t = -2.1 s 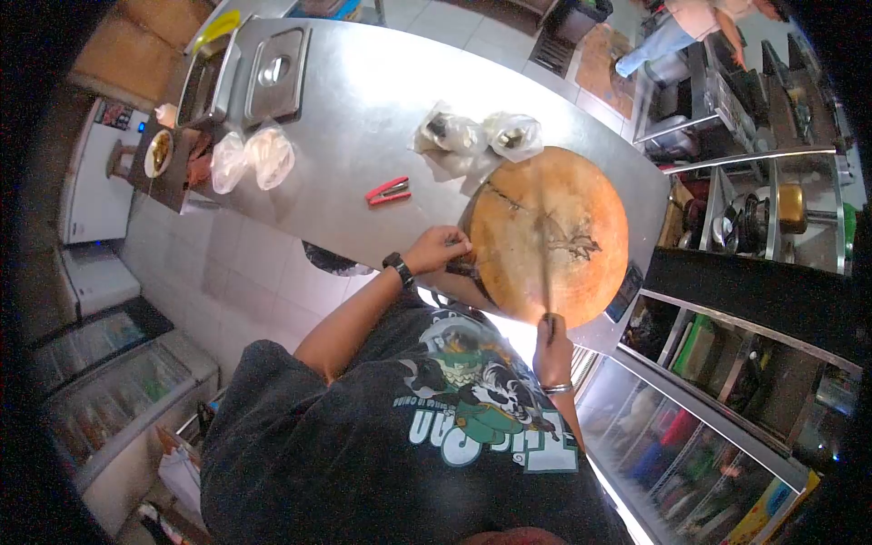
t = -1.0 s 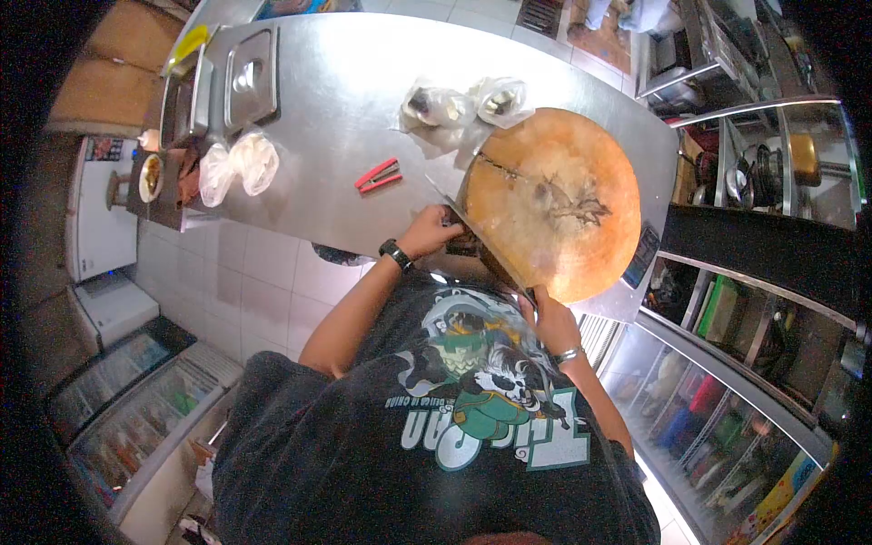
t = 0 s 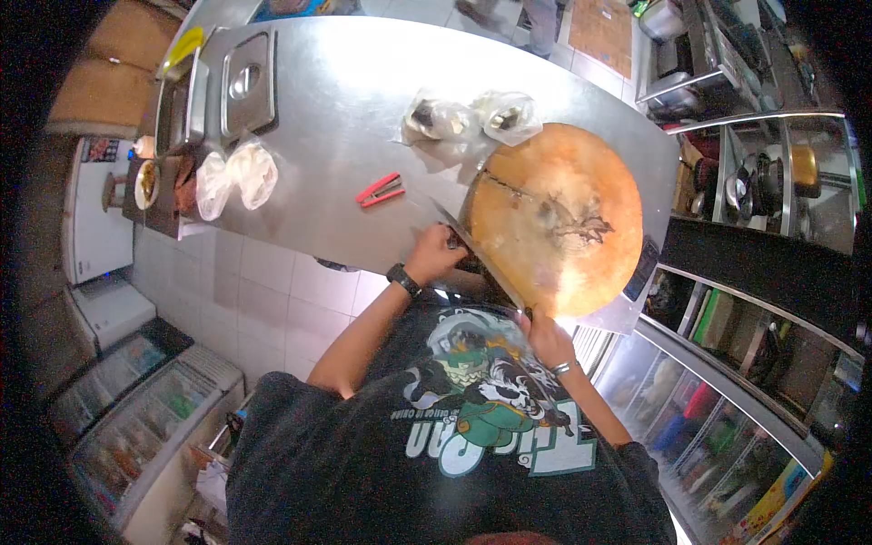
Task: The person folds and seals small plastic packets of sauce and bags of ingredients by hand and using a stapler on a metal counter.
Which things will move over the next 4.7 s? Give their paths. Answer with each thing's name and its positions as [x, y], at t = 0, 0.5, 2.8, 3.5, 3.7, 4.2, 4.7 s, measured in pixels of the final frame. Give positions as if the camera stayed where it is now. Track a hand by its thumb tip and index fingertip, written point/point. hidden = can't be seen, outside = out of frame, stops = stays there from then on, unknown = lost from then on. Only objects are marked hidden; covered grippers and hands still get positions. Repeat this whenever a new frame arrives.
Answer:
large kitchen knife with black handle: [486, 263] [471, 248] [571, 228] stops
clear plastic bag of sauce packets: [466, 258] [467, 256] [284, 314] [448, 307] [505, 274] [506, 269] [482, 272]
left hand: [464, 249]/[460, 240] [464, 251]/[463, 241] [249, 351]/[249, 350] [433, 309]/[421, 282] [473, 297]/[443, 252] [455, 254]/[442, 213] [471, 244]/[467, 199]
right hand: [517, 317]/[533, 316] [508, 301]/[524, 297] [309, 305]/[291, 281] [429, 333]/[421, 303] [493, 293]/[493, 264] [504, 281]/[487, 256] [467, 294]/[452, 243]

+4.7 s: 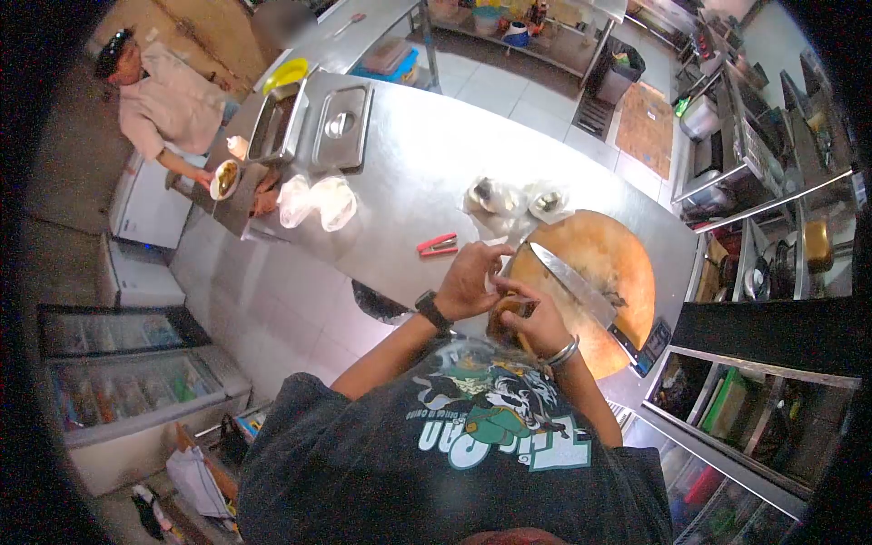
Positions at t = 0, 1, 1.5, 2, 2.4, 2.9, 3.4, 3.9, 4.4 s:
clear plastic bag of sauce packets: [512, 308] [501, 320] [501, 315] [508, 308] [535, 295] [541, 282] [542, 277] [542, 276] [534, 271]
left hand: [507, 288]/[509, 249] [496, 280]/[514, 256] [506, 271]/[518, 249] [504, 271]/[502, 261] [525, 272]/[505, 262] [532, 261]/[505, 261] [531, 267]/[513, 262] [529, 267]/[516, 266] [532, 277]/[535, 255]
right hand: [498, 317]/[493, 283] [484, 334]/[490, 278] [487, 323]/[494, 274] [498, 311]/[504, 262] [536, 300]/[539, 262] [541, 291]/[550, 262] [537, 280]/[539, 255] [533, 278]/[535, 250] [524, 298]/[528, 272]

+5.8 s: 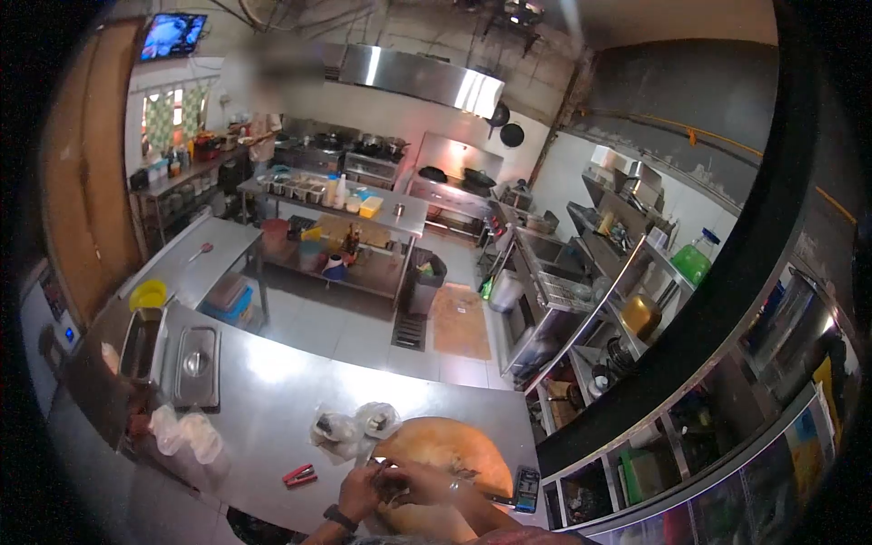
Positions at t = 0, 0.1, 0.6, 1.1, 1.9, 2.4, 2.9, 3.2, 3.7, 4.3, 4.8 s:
clear plastic bag of sauce packets: [390, 482] [390, 480] [397, 478] [392, 479] [394, 481] [393, 480] [397, 478] [391, 476] [399, 475] [438, 477] [437, 483]
left hand: [389, 483]/[387, 474] [387, 484]/[387, 475] [388, 481]/[385, 471] [392, 483]/[382, 476] [398, 487]/[387, 477] [405, 489]/[385, 480] [395, 481]/[386, 480] [394, 481]/[390, 470] [401, 485]/[390, 479] [369, 457]/[355, 462] [344, 442]/[337, 448]
right hand: [394, 500]/[377, 473] [395, 501]/[378, 479] [399, 499]/[387, 482] [395, 498]/[386, 487] [396, 490]/[388, 484] [395, 488]/[388, 483] [401, 488]/[392, 486] [396, 492]/[392, 483] [408, 481]/[408, 473] [444, 471]/[447, 471] [440, 483]/[443, 482]

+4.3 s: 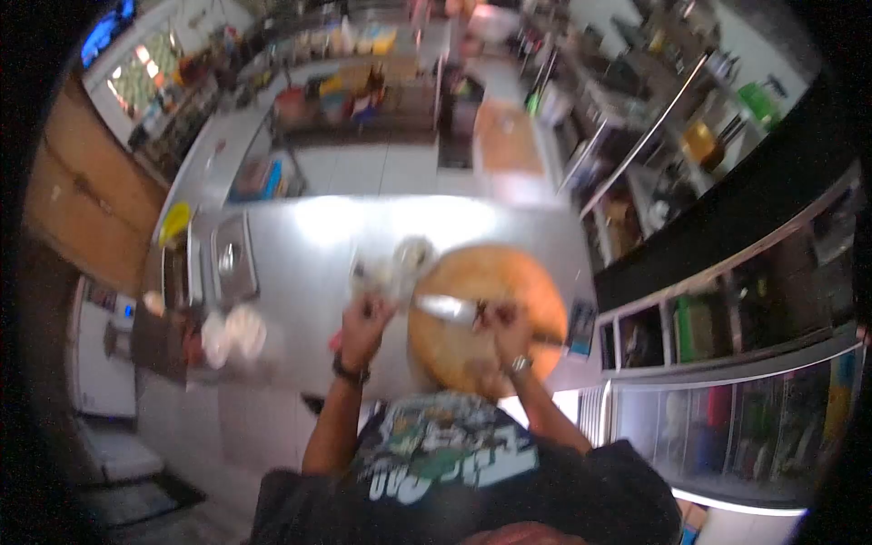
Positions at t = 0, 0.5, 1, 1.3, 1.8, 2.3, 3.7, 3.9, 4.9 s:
clear plastic bag of sauce packets: [484, 316] [486, 323] [488, 331] [480, 333] [473, 324] [472, 314] [476, 323] stops
small dark sauce packet: [368, 309] [362, 318] [365, 318] [371, 317] [372, 323] [388, 320] [402, 365] [398, 364] [342, 368]
left hand: [396, 304]/[382, 313] [364, 292]/[360, 300] [357, 295]/[363, 298] [379, 311]/[379, 306] [384, 323]/[382, 316] [377, 317]/[379, 279] [405, 368]/[408, 361] [395, 371]/[400, 363] [349, 367]/[350, 370]
right hand: [489, 309]/[493, 308] [487, 322]/[492, 320] [491, 329]/[501, 328] [488, 330]/[495, 327] [482, 319]/[487, 311] [448, 315]/[450, 302] [420, 360]/[422, 356] [412, 368]/[415, 359] [361, 363]/[359, 360]

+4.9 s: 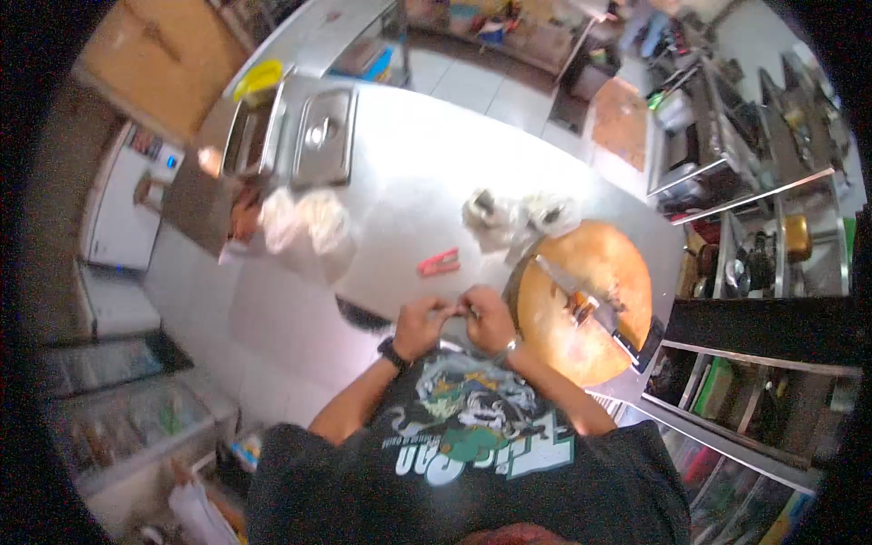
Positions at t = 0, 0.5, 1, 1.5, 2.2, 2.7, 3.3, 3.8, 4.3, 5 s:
small dark sauce packet: [450, 311] [430, 233] [444, 224] [445, 228] [451, 233] stops
small empty clear plastic bag: [520, 247] [523, 246] [506, 248] [502, 316] [535, 327] [550, 334] stops
left hand: [452, 309]/[448, 310] [435, 226]/[437, 228] [440, 241]/[442, 238] [441, 244]/[443, 241] [531, 311]/[523, 284] [544, 337]/[543, 323] [540, 329]/[540, 324] [537, 326]/[538, 311] [539, 328]/[539, 310] [536, 328]/[536, 301]
right hand: [465, 308]/[466, 304] [493, 260]/[505, 244] [496, 262]/[495, 256] [507, 311]/[503, 300] [541, 327]/[551, 310] [543, 324]/[558, 310] [547, 331]/[565, 315] [542, 335]/[563, 312] stops

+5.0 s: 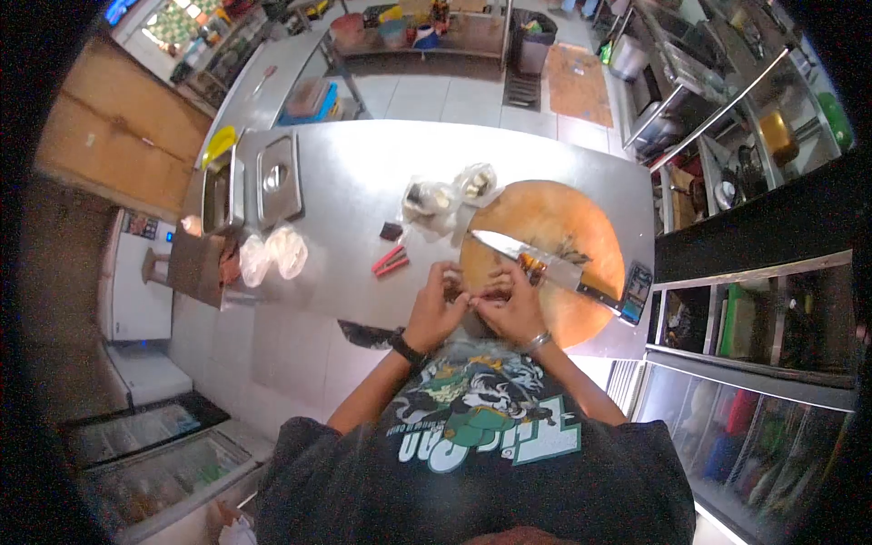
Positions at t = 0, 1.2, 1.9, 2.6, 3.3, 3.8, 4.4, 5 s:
left hand: [465, 296]/[456, 270] [469, 298]/[458, 284] [469, 293]/[468, 261] [452, 296]/[452, 286] [469, 297]/[470, 298] [462, 300]/[464, 304] [460, 302]/[455, 281] [477, 305]/[474, 298]

